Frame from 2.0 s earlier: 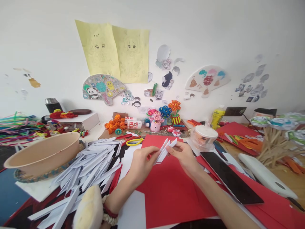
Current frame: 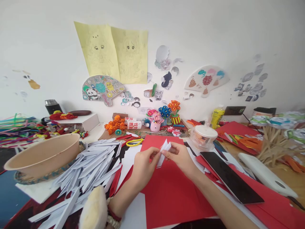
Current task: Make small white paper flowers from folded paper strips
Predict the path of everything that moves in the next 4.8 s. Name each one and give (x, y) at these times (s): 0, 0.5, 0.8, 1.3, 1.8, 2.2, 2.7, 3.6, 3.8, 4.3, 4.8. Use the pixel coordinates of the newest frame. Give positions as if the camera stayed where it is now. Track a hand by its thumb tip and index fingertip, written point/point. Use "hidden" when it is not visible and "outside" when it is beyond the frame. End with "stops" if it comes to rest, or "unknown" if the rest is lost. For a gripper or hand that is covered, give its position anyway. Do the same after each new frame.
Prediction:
left hand: (160, 154)/(162, 157) (159, 156)/(161, 159) (157, 156)/(160, 158) (159, 155)/(162, 158) (159, 156)/(162, 159) (159, 158)/(162, 162) (159, 158)/(162, 159) (163, 160)/(165, 165) (163, 160)/(165, 166) (155, 153)/(163, 146) (157, 152)/(164, 149)
right hand: (161, 151)/(163, 153) (160, 152)/(168, 152) (161, 153)/(170, 154) (161, 152)/(171, 154) (160, 153)/(170, 154) (159, 156)/(161, 148) (160, 153)/(165, 153) (160, 155)/(163, 152) (160, 156)/(161, 152) stops

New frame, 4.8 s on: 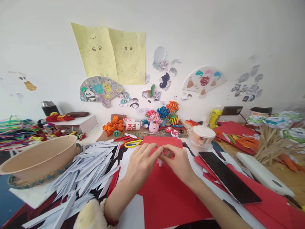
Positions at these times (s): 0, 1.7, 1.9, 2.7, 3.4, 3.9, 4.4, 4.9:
bundle of folded white and red paper strips: (161, 156) (166, 150) (170, 144) (166, 147) (167, 147) (169, 145) (169, 147) (171, 148)
right hand: (158, 153)/(159, 153) (169, 142)/(169, 147) (167, 144)/(167, 146) (162, 148)/(164, 146) (170, 145)/(169, 144) (169, 145)/(169, 146) (172, 144)/(170, 144) (174, 143)/(174, 146)

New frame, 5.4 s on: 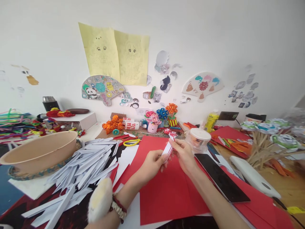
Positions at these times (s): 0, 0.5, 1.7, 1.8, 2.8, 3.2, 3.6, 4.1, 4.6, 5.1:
bundle of folded white and red paper strips: (168, 149) (168, 151) (166, 147) (166, 147) (166, 147) (165, 146) (163, 145) (163, 145) (166, 146) (166, 147)
left hand: (171, 154)/(170, 163) (169, 154)/(172, 163) (163, 156)/(162, 164) (160, 157)/(161, 164) (164, 157)/(163, 163) (161, 156)/(160, 159) (150, 151)/(154, 151) (160, 148)/(161, 154) (166, 152)/(164, 162) (166, 153)/(165, 164)
right hand: (170, 141)/(169, 146) (169, 145)/(164, 144) (164, 148)/(162, 147) (164, 148)/(161, 147) (166, 146)/(162, 144) (163, 146)/(161, 144) (163, 145)/(163, 150) (164, 145)/(163, 149) (168, 145)/(164, 146) (170, 147)/(166, 146)

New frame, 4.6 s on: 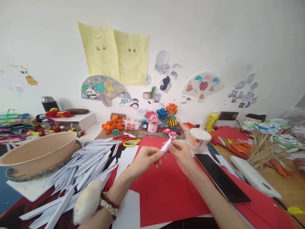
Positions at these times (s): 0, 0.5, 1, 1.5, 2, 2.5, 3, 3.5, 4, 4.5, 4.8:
bundle of folded white and red paper strips: (166, 146) (166, 148) (162, 152) (162, 157) (167, 148) (172, 149) (169, 148) (167, 146) (169, 141) (167, 142) (165, 144)
thin black elastic band: hidden hidden hidden hidden hidden hidden hidden (149, 138) (162, 149) stops
left hand: (166, 153)/(164, 162) (167, 154)/(165, 164) (159, 155)/(152, 163) (157, 159)/(151, 165) (173, 136)/(164, 142) (180, 128)/(178, 125) (178, 121)/(175, 119) (153, 138)/(155, 139) (161, 149)/(161, 148) (157, 150)/(157, 150) (158, 149)/(157, 150)
right hand: (168, 145)/(164, 147) (170, 148)/(166, 146) (161, 154)/(161, 152) (160, 159)/(161, 163) (174, 151)/(170, 155) (182, 155)/(172, 153) (180, 155)/(173, 153) (170, 148)/(169, 152) (168, 145)/(164, 149) (165, 149)/(164, 154) (164, 148)/(163, 153)

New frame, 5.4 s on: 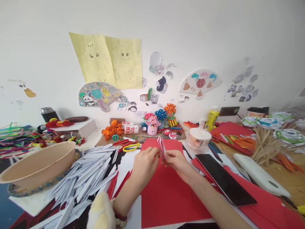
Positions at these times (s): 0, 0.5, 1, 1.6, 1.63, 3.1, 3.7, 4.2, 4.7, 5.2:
bundle of folded white and red paper strips: (162, 149) (168, 146) (170, 144) (161, 152) (161, 152) (161, 156) (159, 156) (159, 155) (165, 145) (163, 149)
thin black elastic band: (160, 156) (162, 155) (161, 153) hidden hidden (153, 157) (153, 156) (151, 158) (161, 148) (163, 153)
left hand: (155, 156)/(158, 158) (157, 156)/(160, 157) (154, 153)/(158, 153) (152, 151)/(153, 160) (153, 150)/(153, 159) (155, 156)/(153, 158) (155, 155)/(154, 156) (156, 157)/(149, 161) (155, 155)/(156, 156) (157, 162)/(162, 163)
right hand: (162, 154)/(160, 159) (166, 152)/(164, 156) (167, 150)/(167, 155) (158, 158)/(159, 163) (159, 157)/(159, 162) (166, 158)/(164, 164) (158, 157)/(155, 157) (159, 154)/(160, 166) (168, 148)/(165, 153) (167, 152)/(166, 154)

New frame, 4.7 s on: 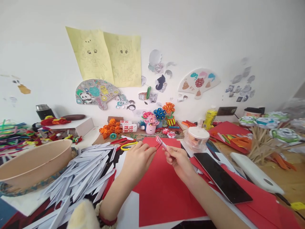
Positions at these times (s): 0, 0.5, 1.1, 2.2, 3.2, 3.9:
bundle of folded white and red paper strips: (163, 144) (161, 148) (161, 150) (164, 152) (173, 146) (173, 147)
thin black elastic band: (159, 146) (161, 151) (159, 150) hidden (171, 150) (172, 149)
left hand: (152, 153)/(154, 155) (155, 160)/(160, 162) (142, 158)/(156, 159) (150, 158)/(155, 159) (159, 171)/(172, 158) (160, 174)/(172, 156)
right hand: (166, 146)/(163, 151) (165, 150)/(164, 152) (164, 150)/(163, 154) (168, 145)/(161, 148) (173, 144)/(170, 147) (173, 143)/(171, 145)

